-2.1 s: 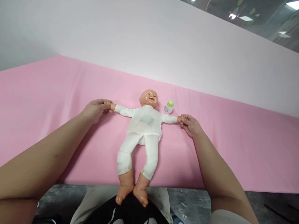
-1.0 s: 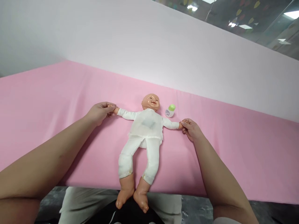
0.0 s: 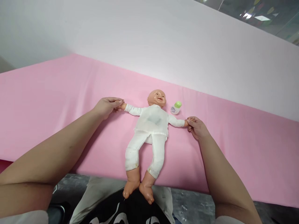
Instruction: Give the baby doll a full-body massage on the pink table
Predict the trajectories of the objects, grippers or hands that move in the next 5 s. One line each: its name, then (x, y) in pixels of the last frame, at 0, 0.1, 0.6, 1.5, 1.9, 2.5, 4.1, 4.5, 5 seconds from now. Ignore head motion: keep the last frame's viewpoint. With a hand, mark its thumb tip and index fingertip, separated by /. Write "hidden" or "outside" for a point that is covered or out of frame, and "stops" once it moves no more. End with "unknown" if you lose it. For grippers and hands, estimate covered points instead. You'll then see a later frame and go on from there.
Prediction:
left hand: (123, 103)/(123, 101) (123, 101)/(123, 101) (121, 104)/(123, 99) (121, 104)/(122, 100) (123, 104)/(122, 102) (123, 104)/(122, 98) (128, 104)/(123, 106) (131, 104)/(129, 103) (144, 125)/(149, 121)

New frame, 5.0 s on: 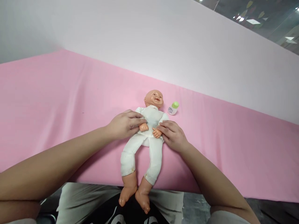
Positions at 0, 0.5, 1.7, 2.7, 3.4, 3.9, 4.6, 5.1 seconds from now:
left hand: (140, 127)/(146, 123) (124, 104)/(120, 105) (140, 125)/(146, 122) (125, 104)/(121, 95) (136, 111)/(136, 104) (121, 103)/(116, 99) (140, 127)/(145, 123) (125, 106)/(120, 96)
right hand: (162, 132)/(156, 129) (183, 116)/(191, 111) (164, 130)/(160, 126) (179, 119)/(188, 110) (175, 118)/(181, 108) (180, 117)/(184, 116) (162, 132)/(156, 129) (182, 115)/(188, 110)

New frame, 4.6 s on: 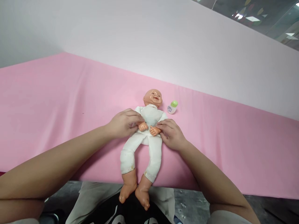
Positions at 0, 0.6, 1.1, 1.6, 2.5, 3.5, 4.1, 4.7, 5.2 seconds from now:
left hand: (140, 125)/(144, 122) (124, 105)/(119, 95) (121, 103)/(117, 98) (139, 124)/(145, 122) (121, 104)/(117, 97) (119, 102)/(108, 92) (135, 125)/(141, 115) (143, 133)/(150, 124) (141, 124)/(147, 119)
right hand: (162, 131)/(155, 127) (182, 114)/(188, 108) (181, 115)/(190, 110) (163, 129)/(157, 125) (181, 115)/(189, 110) (184, 113)/(192, 109) (181, 115)/(189, 112) (170, 117)/(172, 106) (163, 120)/(163, 112)

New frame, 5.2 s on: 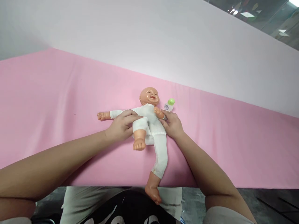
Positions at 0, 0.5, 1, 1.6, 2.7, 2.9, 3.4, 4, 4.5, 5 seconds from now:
left hand: (138, 125)/(144, 119) (143, 153)/(148, 153) (136, 124)/(141, 123) (139, 127)/(143, 127) (136, 122)/(139, 123) (138, 126)/(142, 126) (142, 154)/(149, 153) (135, 123)/(141, 124) (139, 140)/(145, 140) (136, 130)/(142, 132)
right hand: (160, 120)/(160, 111) (176, 113)/(182, 109) (171, 114)/(171, 105) (165, 115)/(172, 107) (160, 120)/(156, 113) (162, 118)/(162, 111) (177, 113)/(180, 111) (162, 118)/(160, 112) (179, 110)/(183, 104) (176, 111)/(182, 106)

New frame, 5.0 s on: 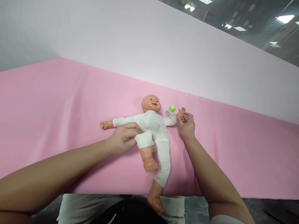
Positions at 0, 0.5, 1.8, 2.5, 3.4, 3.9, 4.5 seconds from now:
baby doll in white clothes: (152, 132) (152, 133) (152, 133) (152, 132) (152, 133) (152, 133) (145, 132)
left hand: (139, 136)/(145, 138) (137, 129)/(140, 132) (138, 129)/(138, 132) (146, 161)/(146, 164) (142, 139)/(145, 141) (145, 161)/(145, 163) (142, 128)/(140, 126)
right hand: (178, 117)/(183, 113) (163, 125)/(161, 118) (163, 126)/(159, 119) (179, 117)/(184, 115) (175, 119)/(179, 110) (179, 122)/(186, 114) (159, 141)/(152, 130)

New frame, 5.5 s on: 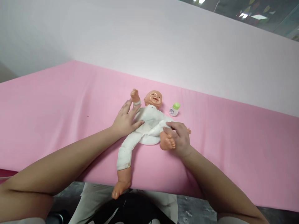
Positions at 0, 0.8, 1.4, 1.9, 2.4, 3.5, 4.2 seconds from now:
left hand: (143, 122)/(140, 106) (134, 113)/(132, 103) (137, 116)/(138, 106) (144, 126)/(148, 120) (131, 110)/(126, 100) (145, 127)/(149, 118) (134, 110)/(130, 101)

